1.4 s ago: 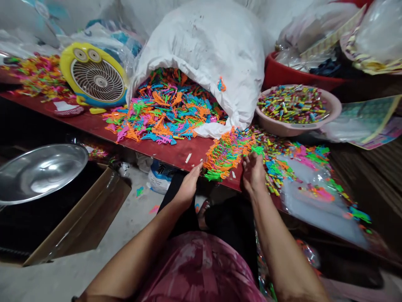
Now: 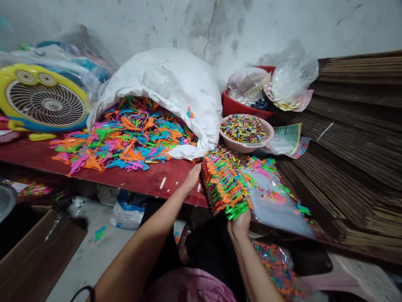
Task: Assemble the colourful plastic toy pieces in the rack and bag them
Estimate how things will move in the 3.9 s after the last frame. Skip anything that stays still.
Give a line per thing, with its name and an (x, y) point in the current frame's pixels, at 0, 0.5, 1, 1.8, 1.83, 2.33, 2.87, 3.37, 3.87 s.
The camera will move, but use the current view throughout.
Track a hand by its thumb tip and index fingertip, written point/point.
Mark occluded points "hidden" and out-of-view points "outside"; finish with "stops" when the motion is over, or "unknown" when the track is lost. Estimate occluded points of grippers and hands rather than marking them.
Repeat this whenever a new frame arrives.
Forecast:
rack of colourful toy pieces: (225, 184) (204, 176) (200, 173) (196, 174) (197, 173) (193, 173) (189, 171) (191, 171) (194, 173)
left hand: (202, 163)/(206, 161) (177, 173)/(176, 168) (174, 178)/(172, 174) (175, 186)/(172, 176) (176, 186)/(172, 176) (173, 183)/(172, 178) (171, 182)/(169, 179) (182, 182)/(181, 169) (180, 183)/(178, 166)
right hand: (243, 198)/(238, 191) (229, 172)/(223, 171) unknown

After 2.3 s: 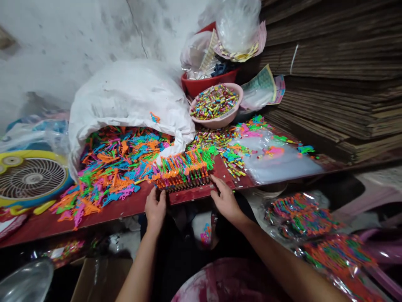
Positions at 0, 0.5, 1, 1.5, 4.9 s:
rack of colourful toy pieces: (183, 172) (187, 170) (188, 166) (185, 166) (167, 170)
left hand: (164, 192)/(163, 187) (162, 191)/(160, 189) (171, 187)/(166, 175) (169, 188)/(163, 174) (124, 166)/(136, 168)
right hand: (213, 191)/(208, 175) (216, 177)/(208, 162) (208, 179)/(205, 159) (208, 178)/(204, 158) (183, 20)/(177, 55)

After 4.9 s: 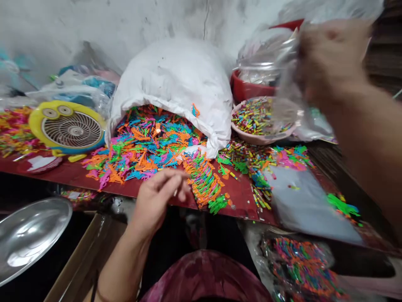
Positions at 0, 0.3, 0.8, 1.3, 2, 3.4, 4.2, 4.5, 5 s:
clear plastic bag: (284, 88) (130, 132) (139, 141) (143, 148) (139, 133) (149, 162) (172, 129) (177, 131) (162, 131)
left hand: (180, 177)/(185, 177) (132, 109)/(145, 112) (87, 112)/(108, 136) (134, 125)/(143, 129) (110, 139)/(127, 140) (132, 113)/(133, 118) (153, 140)/(173, 144) (135, 140)/(147, 138) (122, 137)/(121, 143)
right hand: (317, 29)/(270, 64) (145, 129)/(149, 131) (165, 120)/(173, 123) (118, 99)/(136, 117) (139, 60)/(148, 83) (141, 141)/(148, 142) (179, 78)/(182, 95) (192, 95)/(193, 102) (196, 112)/(197, 117)

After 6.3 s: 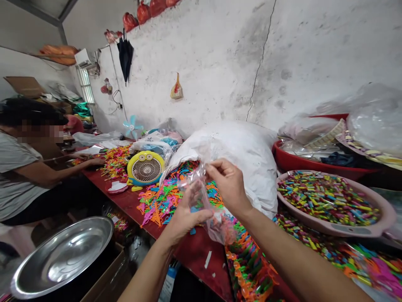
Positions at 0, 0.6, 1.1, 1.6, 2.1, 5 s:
clear plastic bag: (209, 206) (185, 191) (184, 194) (188, 195) (195, 195) (146, 259)
left hand: (210, 209)/(202, 186) (180, 185)/(181, 187) (168, 183)/(174, 189) (195, 195)/(194, 192) (177, 187)/(173, 191) outside
right hand: (208, 165)/(208, 169) (201, 188)/(199, 195) (200, 187)/(205, 196) (201, 186)/(206, 196) (230, 179)/(228, 179) unknown

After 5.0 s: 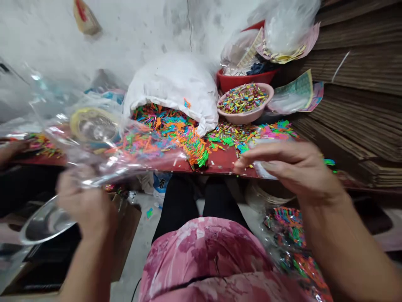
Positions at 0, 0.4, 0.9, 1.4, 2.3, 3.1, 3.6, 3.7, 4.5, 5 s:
rack of colourful toy pieces: (193, 148) (193, 148) (193, 148) (193, 148) (192, 151) (187, 150) (173, 150) (171, 151) (172, 149) (172, 146)
clear plastic bag: (104, 138) (177, 195) (191, 196) (190, 195) (177, 188) (176, 190) (158, 187) (158, 188) (175, 182) (169, 181)
left hand: (111, 179)/(110, 178) (190, 212)/(190, 211) (199, 219)/(199, 218) (198, 214)/(198, 210) (195, 184)/(189, 168) (194, 186)/(186, 170) (167, 177)/(162, 169) (166, 177)/(159, 170) (166, 171)/(166, 174) (161, 167)/(161, 166)
right hand: (257, 168)/(241, 160) (213, 207)/(211, 207) (213, 209)/(209, 209) (210, 205)/(209, 205) (207, 165)/(211, 163) (200, 169)/(200, 167) (179, 178)/(174, 167) (175, 179)/(169, 166) (194, 153)/(189, 144) (194, 151)/(190, 148)

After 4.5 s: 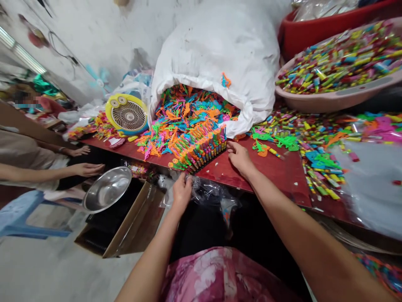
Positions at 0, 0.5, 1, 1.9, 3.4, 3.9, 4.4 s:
clear plastic bag: (200, 191) (194, 187) (194, 187) (208, 205) (207, 204) (209, 201) (205, 201)
left hand: (190, 177)/(191, 179) (185, 168)/(186, 166) (183, 167)/(180, 162) (218, 223)/(219, 218) (219, 224)/(222, 220) (219, 223)/(223, 219) (223, 224)/(223, 223)
right hand: (229, 155)/(222, 142) (230, 153)/(225, 147) (230, 156)/(226, 154) (230, 157)/(227, 156) (235, 139)/(230, 133) (208, 128)/(199, 123) (217, 218)/(205, 210)

